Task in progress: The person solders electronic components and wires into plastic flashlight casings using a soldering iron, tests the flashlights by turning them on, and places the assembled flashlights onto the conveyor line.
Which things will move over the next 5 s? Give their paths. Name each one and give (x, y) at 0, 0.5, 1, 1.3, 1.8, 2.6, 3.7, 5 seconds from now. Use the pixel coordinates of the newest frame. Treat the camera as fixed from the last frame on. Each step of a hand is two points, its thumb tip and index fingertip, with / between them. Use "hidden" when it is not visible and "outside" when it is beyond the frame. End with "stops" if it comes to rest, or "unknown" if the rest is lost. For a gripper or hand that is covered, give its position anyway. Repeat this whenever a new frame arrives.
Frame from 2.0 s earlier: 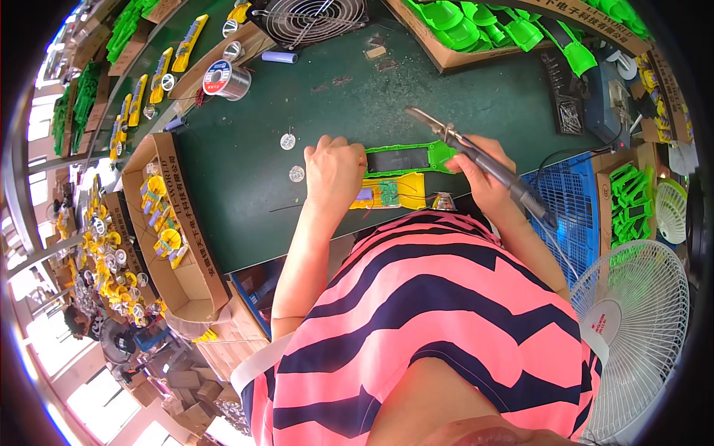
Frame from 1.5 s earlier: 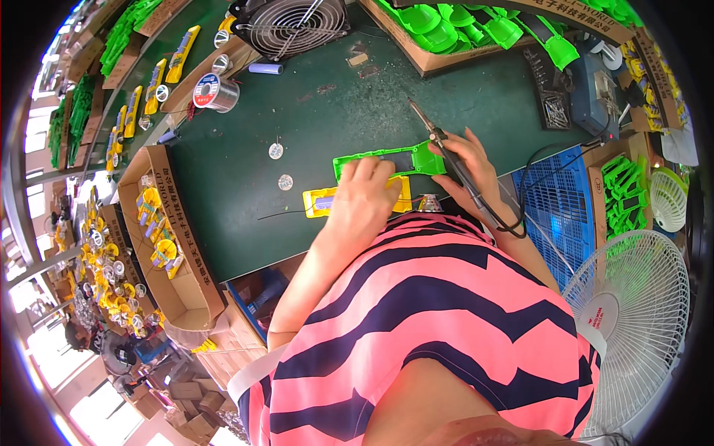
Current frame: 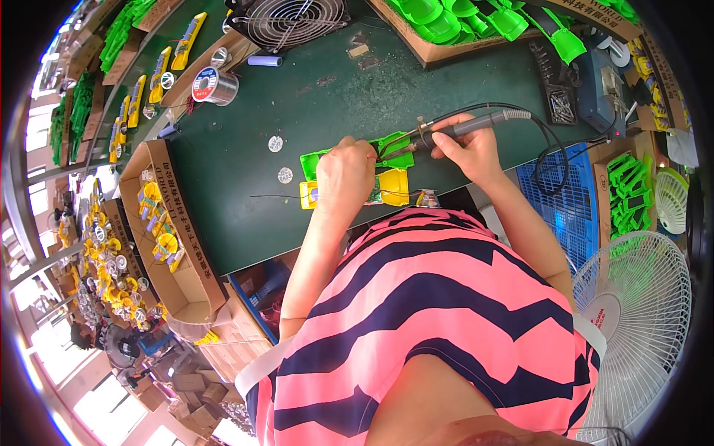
soldering iron: (460, 129) (410, 164) (399, 148) (421, 158) (478, 181) (469, 179) (484, 177) (480, 182)
green flashlight casing: (357, 157) (356, 156) (357, 137) stops
yellow flashlight casing with electronics: (355, 191) (355, 191) (365, 172) (369, 171) (373, 165) (365, 169) stops
left hand: (368, 158)/(370, 156) (369, 157)/(365, 158) (356, 194)/(364, 181) (377, 173)/(375, 164) (367, 179)/(361, 176) (374, 179)/(369, 178) (350, 194)/(339, 202) (372, 190)/(381, 178)
right hand: (435, 141)/(436, 131) (399, 206)/(403, 156) (405, 179)/(393, 132) (410, 185)/(405, 142) (447, 184)/(457, 169) (448, 182)/(453, 168) (468, 177)/(472, 163) (452, 184)/(456, 172)

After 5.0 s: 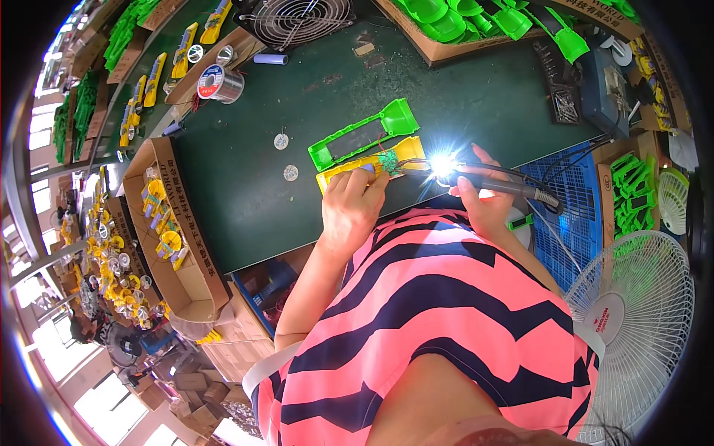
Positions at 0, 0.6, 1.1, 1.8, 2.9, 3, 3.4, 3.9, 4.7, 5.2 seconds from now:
soldering iron: (485, 181) (494, 170) (521, 158) (507, 149) (502, 162) (525, 157) hidden hidden (467, 162) (453, 140)
green flashlight casing: (363, 135) (363, 135) (362, 133) (214, 59) (215, 3) (215, 3) (215, 3) (215, 3) (215, 3) hidden
yellow flashlight casing with electronics: (370, 165) (371, 164) (372, 169) (241, 64) (230, 3) (230, 3) (230, 3) (230, 3) (230, 3) hidden
yellow flashlight casing with electronics: (184, 50) (184, 50) (184, 50) (184, 50) (164, 46) (138, 53) (338, 167) (368, 175) (375, 183) (375, 183)
green flashlight casing: hidden hidden hidden hidden hidden hidden hidden (600, 4) (404, 149) (396, 148)
left hand: (377, 188)/(387, 175) (377, 188)/(384, 178) (318, 148)/(322, 126) (221, 115)/(188, 120) (168, 34)/(149, 13) (130, 49)/(115, 44) (300, 160)/(290, 159) (374, 185)/(380, 177) (346, 149)/(344, 143) (360, 151)/(364, 148)
right hand: (457, 183)/(461, 170) (471, 172)/(476, 158) (507, 146)/(507, 138) (494, 139)/(491, 133) (487, 157)/(494, 143) (514, 146)/(504, 132) unknown

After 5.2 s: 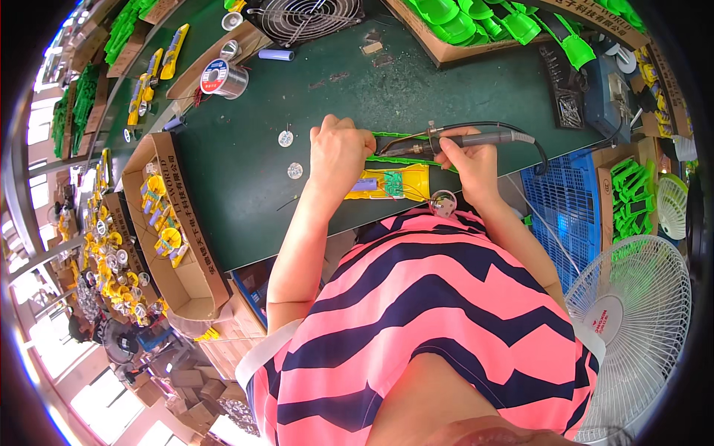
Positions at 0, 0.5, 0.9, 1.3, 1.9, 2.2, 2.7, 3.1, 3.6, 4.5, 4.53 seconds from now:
soldering iron: (460, 142) (458, 142) (478, 150) (487, 164) (489, 162) (478, 159) (483, 149) (512, 154) (496, 151) (447, 174) (447, 174)
left hand: (366, 150)/(370, 147) (366, 151)/(369, 147) (365, 150)/(368, 147) (363, 149)/(367, 146) (404, 172)/(417, 157) (406, 169)/(413, 161) (408, 165)/(416, 158) (413, 154)/(412, 156) stops
right hand: (441, 142)/(441, 137) (438, 143)/(437, 138) (458, 154)/(460, 140) (463, 176)/(470, 149) (460, 176)/(465, 146) (452, 171)/(454, 140) (452, 164)/(456, 132) (493, 156)/(499, 137) (480, 154)/(482, 144) (428, 207)/(443, 153) (428, 206)/(444, 154)

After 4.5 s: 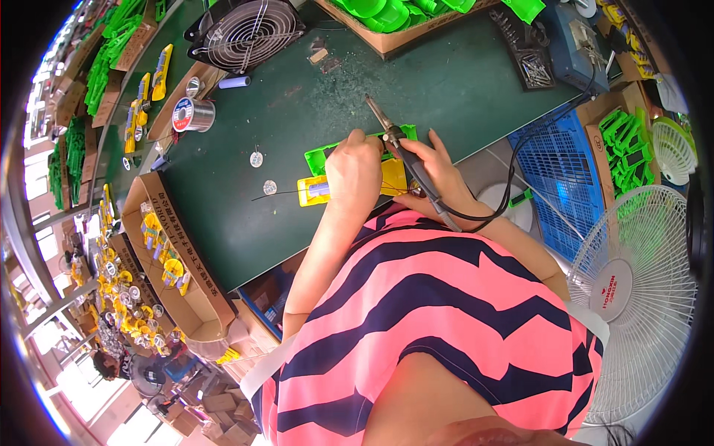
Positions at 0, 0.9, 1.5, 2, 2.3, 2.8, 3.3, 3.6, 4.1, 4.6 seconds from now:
soldering iron: (413, 163) (454, 162) (468, 168) (476, 163) (477, 166) (468, 169) (474, 170) (473, 170) (473, 170) (491, 151)
yellow flashlight casing with electronics: (351, 184) (363, 162) stops
green flashlight casing: (360, 149) (363, 124) stops
left hand: (378, 151)/(376, 151) (380, 168)/(375, 162) (369, 169)/(366, 167) (370, 167)/(365, 166) (373, 166)/(364, 163) (339, 183)/(342, 170) (369, 182)/(378, 167) (367, 182)/(375, 165) unknown
right hand: (401, 199)/(404, 143) (432, 169)/(434, 142) (445, 172)/(452, 156) (456, 164)/(461, 150) (454, 167)/(460, 153) (446, 171)/(451, 158) (450, 172)/(456, 160) (450, 173)/(456, 161) (446, 172)/(452, 160) (468, 151)/(474, 137)

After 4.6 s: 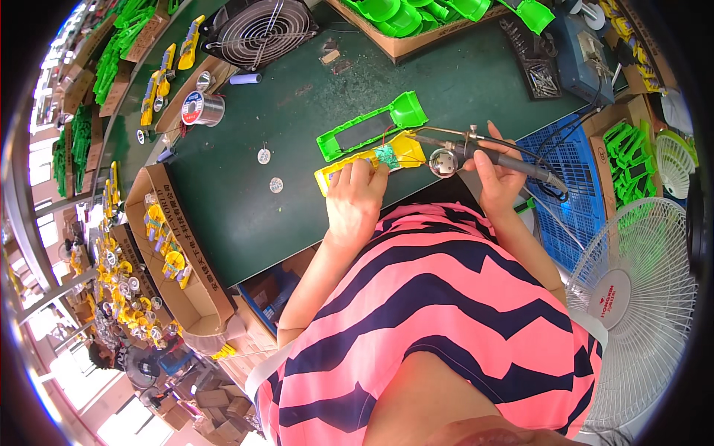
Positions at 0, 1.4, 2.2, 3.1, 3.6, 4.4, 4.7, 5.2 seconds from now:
soldering iron: (496, 158) (499, 120) (508, 128) (483, 145) (471, 154) (438, 140) (433, 140) (448, 144)
yellow flashlight casing with electronics: (369, 162) (174, 22) (202, 12) stops
green flashlight casing: (371, 127) (162, 20) (188, 18) stops
yellow flashlight casing with electronics: (166, 66) (166, 66) (146, 62) (354, 185) (357, 181) (358, 191) stops
green flashlight casing: hidden hidden hidden hidden (412, 112) (375, 157) stops
left hand: (375, 185)/(384, 169) (176, 31)/(157, 44) (141, 54)/(127, 43) (329, 206)/(322, 203) (400, 172)/(401, 164) (345, 165)/(347, 163) stops
right hand: (474, 157)/(480, 144) (489, 122)/(487, 117) (491, 130)/(493, 117) unknown

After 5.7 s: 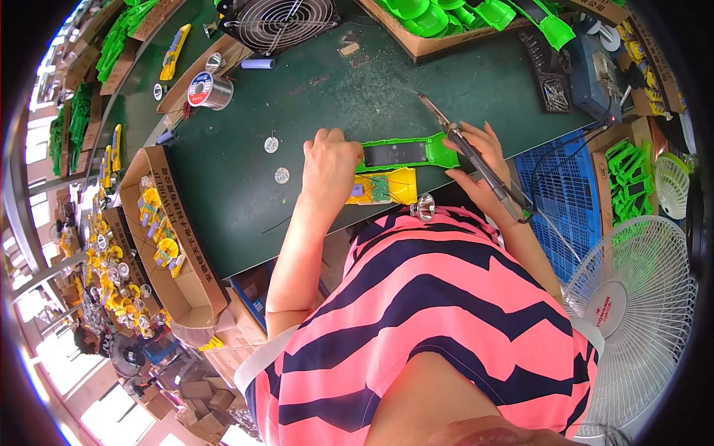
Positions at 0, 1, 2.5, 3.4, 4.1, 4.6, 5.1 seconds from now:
soldering iron: (476, 159) (441, 153) (436, 169) (430, 144) (485, 178) (479, 176) (489, 176)
yellow flashlight casing with electronics: (369, 188) (369, 188) (369, 188) (381, 159) stops
green flashlight casing: (402, 153) (375, 153) (369, 149) (377, 122) stops
left hand: (354, 159)/(355, 158) (391, 161)/(394, 160) (377, 153)/(374, 153) (379, 170)/(383, 165) (382, 172)/(379, 168) stops
right hand: (451, 173)/(454, 143) (428, 168)/(421, 137) (415, 197)/(421, 150) (416, 175)/(417, 126) (464, 177)/(471, 163) (457, 177)/(463, 163) (471, 174)/(477, 161)

